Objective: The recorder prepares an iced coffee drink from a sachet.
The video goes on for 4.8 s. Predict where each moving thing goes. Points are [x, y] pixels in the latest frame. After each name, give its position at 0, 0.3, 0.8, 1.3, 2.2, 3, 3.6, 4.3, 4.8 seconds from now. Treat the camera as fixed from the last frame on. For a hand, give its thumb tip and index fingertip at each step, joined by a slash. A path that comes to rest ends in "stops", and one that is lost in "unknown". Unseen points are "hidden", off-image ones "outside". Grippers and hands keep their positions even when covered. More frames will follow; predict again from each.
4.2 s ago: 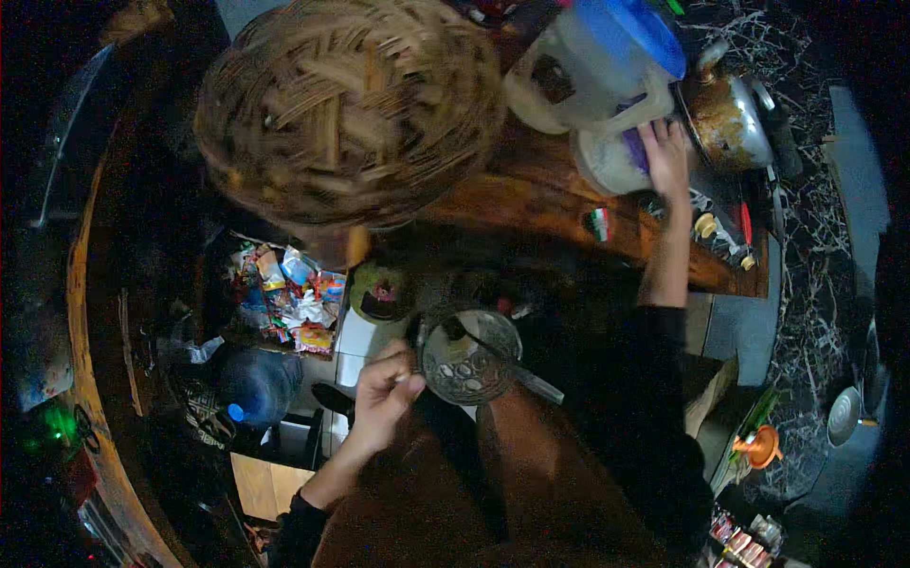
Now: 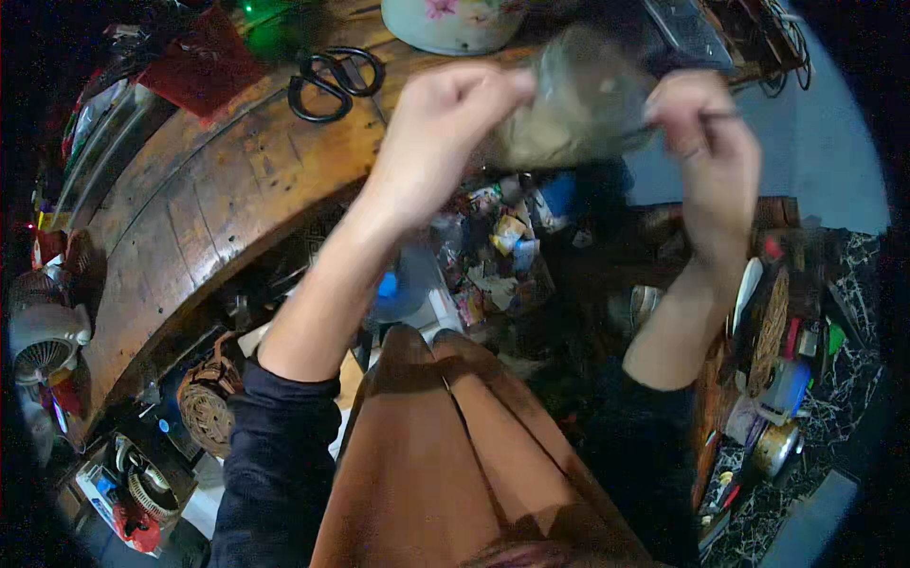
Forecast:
clear glass mug: [572, 102] [530, 272] [511, 297] [500, 311] [495, 309] [484, 314] [479, 309] [485, 315] [487, 317]
metal spoon: [647, 128] [544, 289] [523, 322] hidden hidden [508, 325] hidden hidden [509, 334]
left hand: [526, 87]/[509, 122] [486, 263]/[459, 279] [476, 290]/[452, 309] [469, 296]/[446, 313] [462, 295]/[445, 316] [449, 301]/[445, 318] [449, 299]/[435, 320] [453, 302]/[436, 324] [451, 304]/[450, 324]
right hand: [661, 109]/[655, 107] [576, 297]/[570, 295] [529, 335]/[528, 323] [517, 343]/[516, 334] [515, 334]/[513, 329] [517, 329]/[515, 325] [506, 332]/[505, 327] [502, 335]/[501, 332] [517, 333]/[516, 329]

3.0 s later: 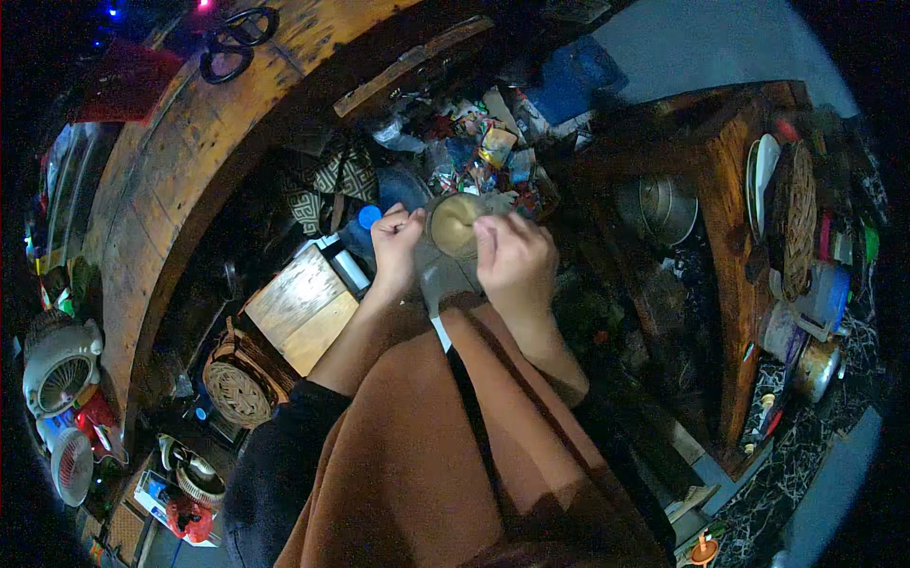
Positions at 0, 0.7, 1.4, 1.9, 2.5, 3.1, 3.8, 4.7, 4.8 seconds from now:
metal spoon: [468, 224] hidden hidden [473, 234] [477, 227] [481, 221] [484, 240] [479, 236] [464, 235]
right hand: [480, 227]/[478, 223] [466, 232]/[466, 227] [462, 236]/[463, 233] [480, 232]/[481, 228] [470, 240]/[471, 237] [489, 230]/[492, 228] [505, 237]/[506, 236] [484, 240]/[487, 240] [477, 242]/[480, 242]

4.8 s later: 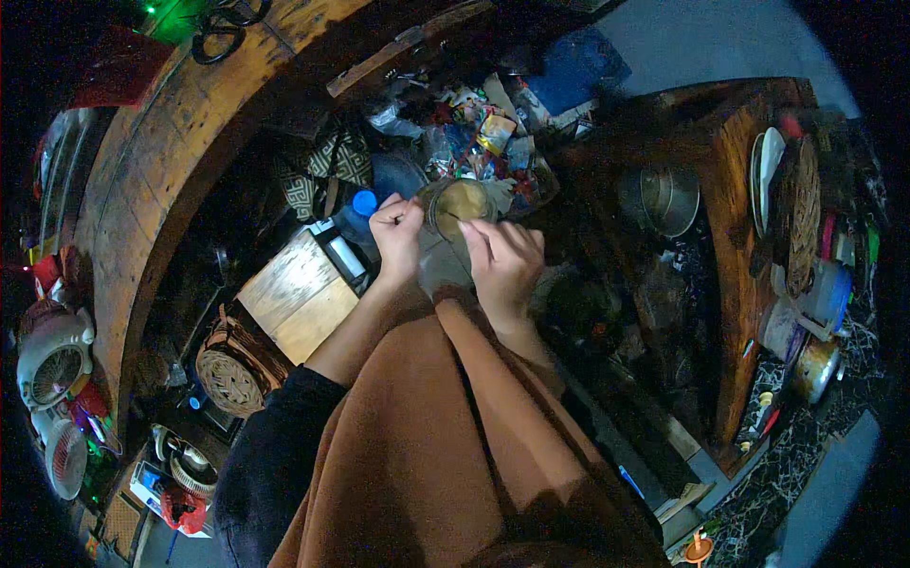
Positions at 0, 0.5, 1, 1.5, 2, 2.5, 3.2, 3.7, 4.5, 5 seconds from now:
clear glass mug: [461, 209] [464, 210] [461, 209] [460, 208] [464, 210] [465, 209] [456, 208] [465, 209] [464, 194] [488, 193]
metal spoon: [459, 219] hidden hidden hidden hidden hidden [503, 223] [485, 218] [518, 233] [493, 193]
left hand: [419, 202]/[415, 227] [422, 204]/[417, 226] [418, 203]/[408, 227] [417, 203]/[405, 227] [420, 206]/[413, 229] [423, 205]/[419, 226] [416, 198]/[409, 224] [425, 205]/[414, 232] [419, 186]/[419, 207] [449, 175]/[439, 197]
right hand: [473, 226]/[476, 226] [478, 229]/[481, 227] [473, 224]/[476, 221] [479, 218]/[484, 217] [476, 221]/[478, 218] [482, 220]/[486, 219] [530, 233]/[528, 226] [488, 227]/[494, 222] [537, 258]/[540, 246] [512, 225]/[515, 211]

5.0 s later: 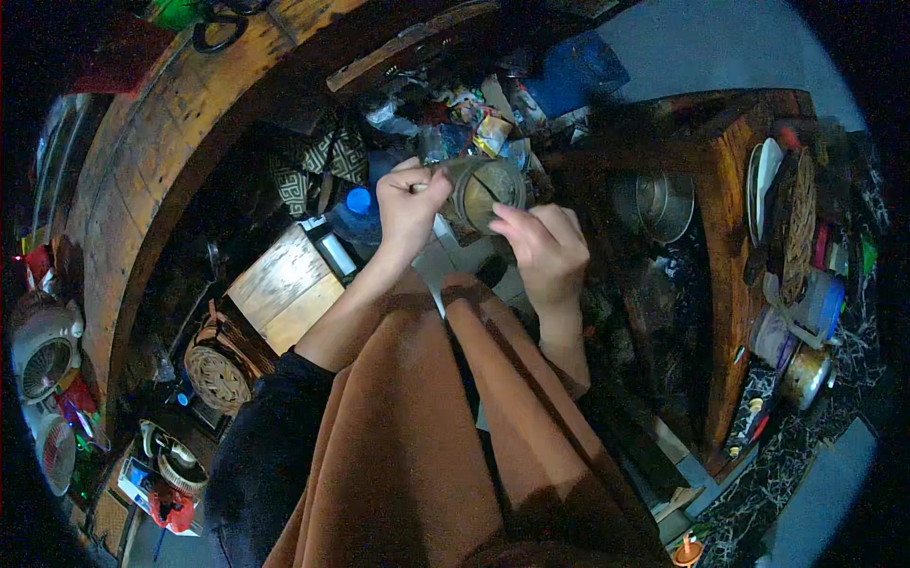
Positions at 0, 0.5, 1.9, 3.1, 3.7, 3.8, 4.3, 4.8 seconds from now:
clear glass mug: [483, 195] [479, 198] [455, 160] [365, 150] [567, 228] [590, 248] [639, 304] [648, 300]
metal spoon: [489, 195] [474, 213] [518, 219] hidden hidden hidden hidden hidden
plastic pitcher with blue lid: [816, 305] [816, 305] [816, 305] [816, 305] [800, 297] [794, 287] [779, 341] [673, 374]
left hand: [444, 175]/[433, 197] [439, 185]/[426, 209] [408, 146]/[402, 172] [322, 153]/[343, 149] [546, 201]/[542, 217] [576, 224]/[560, 243] [631, 272]/[622, 286] [642, 270]/[625, 275]
right hand: [507, 227]/[511, 213] [490, 220]/[493, 216] [535, 265]/[549, 248] unknown

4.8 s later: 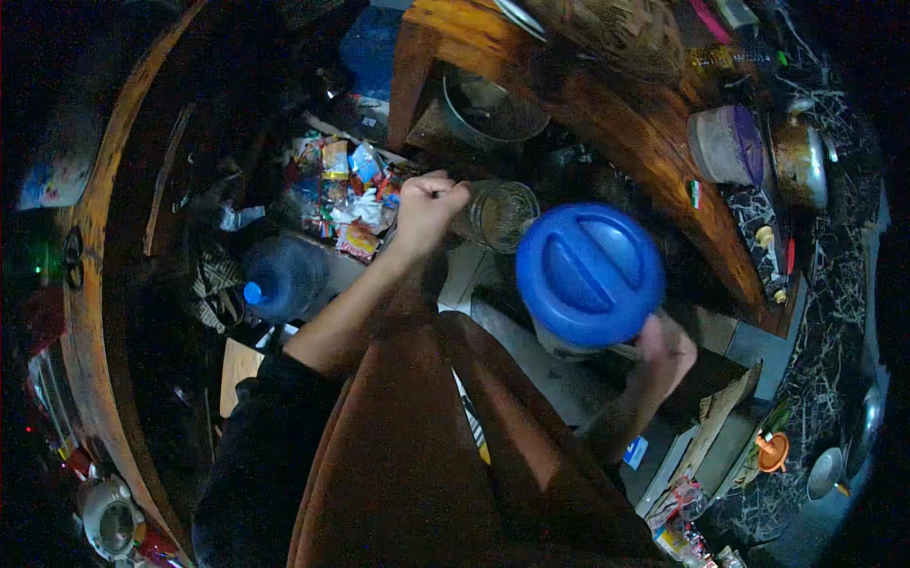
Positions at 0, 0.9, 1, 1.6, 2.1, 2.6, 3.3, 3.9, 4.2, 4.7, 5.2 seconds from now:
clear glass mug: [498, 216] [443, 193] [440, 190] [366, 162] [75, 262] [67, 330] [81, 425] [81, 448] stops
plastic pitcher with blue lid: [589, 280] [525, 257] [522, 254] [464, 208] [430, 216] [397, 195] [56, 250] hidden [51, 394] stops
black scissors: [71, 260] [71, 260] [71, 260] [71, 260] [71, 260] [71, 260] [71, 260] [71, 260] [70, 273] [169, 216] [707, 290]
left hand: [464, 191]/[447, 211] [417, 165]/[402, 189] [413, 163]/[399, 187] [320, 150]/[334, 154] [59, 296]/[64, 273] [64, 361]/[66, 349] [86, 455]/[88, 435] [99, 466]/[98, 450] [109, 464]/[111, 459] [119, 326]/[110, 343] [691, 223]/[698, 195]
right hand: [656, 322]/[652, 311] [602, 269]/[604, 283] [599, 268]/[602, 280] [590, 248]/[570, 289] [571, 254]/[540, 289] [513, 223]/[487, 232] [50, 246]/[56, 204] unknown

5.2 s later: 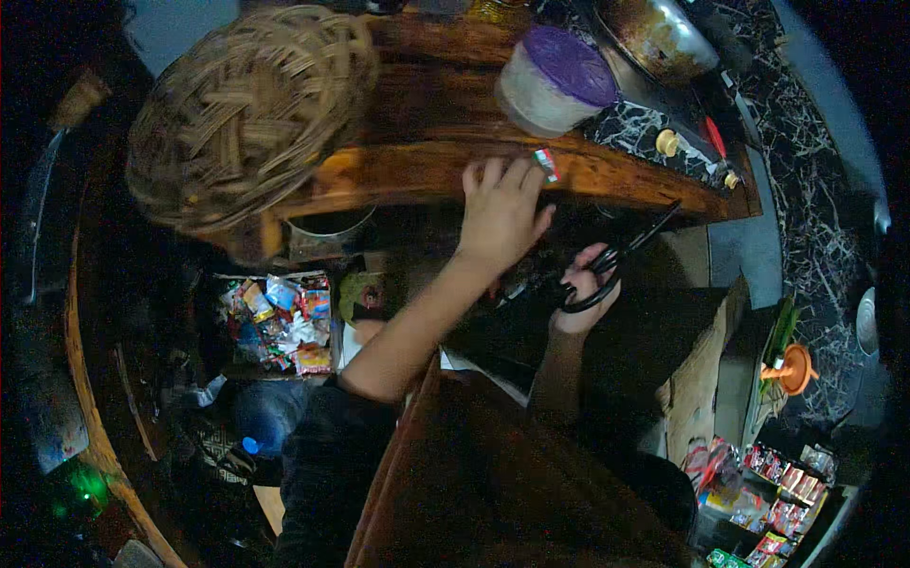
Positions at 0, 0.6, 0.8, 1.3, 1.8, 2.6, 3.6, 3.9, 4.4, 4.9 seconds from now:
black scissors: [611, 261] [626, 235] [605, 219] [311, 330] [224, 426] [235, 402] [123, 471] [125, 499] outside outside
small red, white and green sachet: [546, 165] [553, 171] [539, 192] [266, 373] [213, 433] [208, 395] [205, 502] outside outside outside
left hand: [544, 209]/[533, 175] [522, 157]/[521, 154] [515, 188]/[514, 178] [255, 383]/[228, 360] [209, 429]/[212, 425] [210, 395]/[190, 391] [205, 505]/[205, 504] outside outside unknown
right hand: [574, 269]/[588, 251] [606, 228]/[613, 223] [575, 214]/[587, 213] [284, 373]/[294, 360] [205, 429]/[209, 418] [237, 413]/[250, 399] [130, 458]/[115, 442] [126, 494]/[116, 479] outside unknown

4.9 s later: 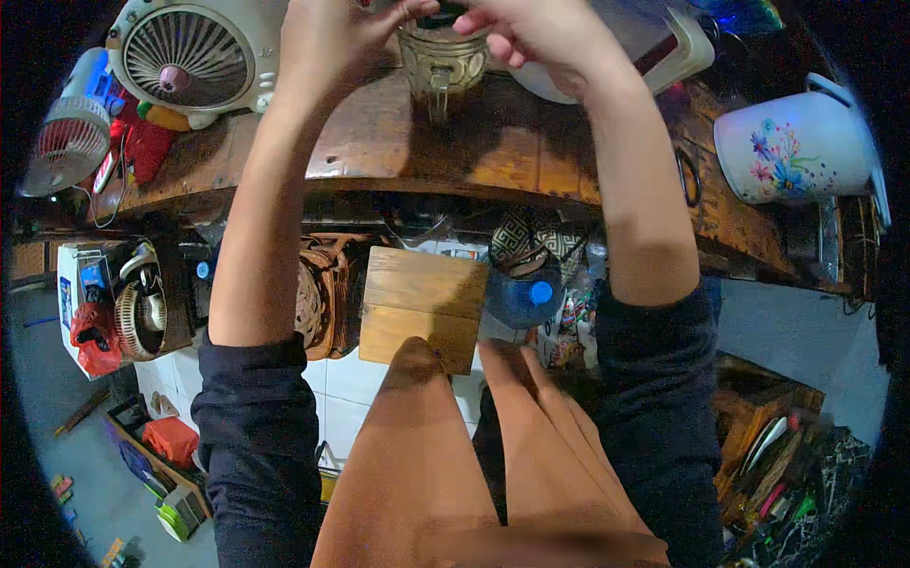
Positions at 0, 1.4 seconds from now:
left hand: outside [420, 2]/outside
right hand: outside/[452, 8] outside

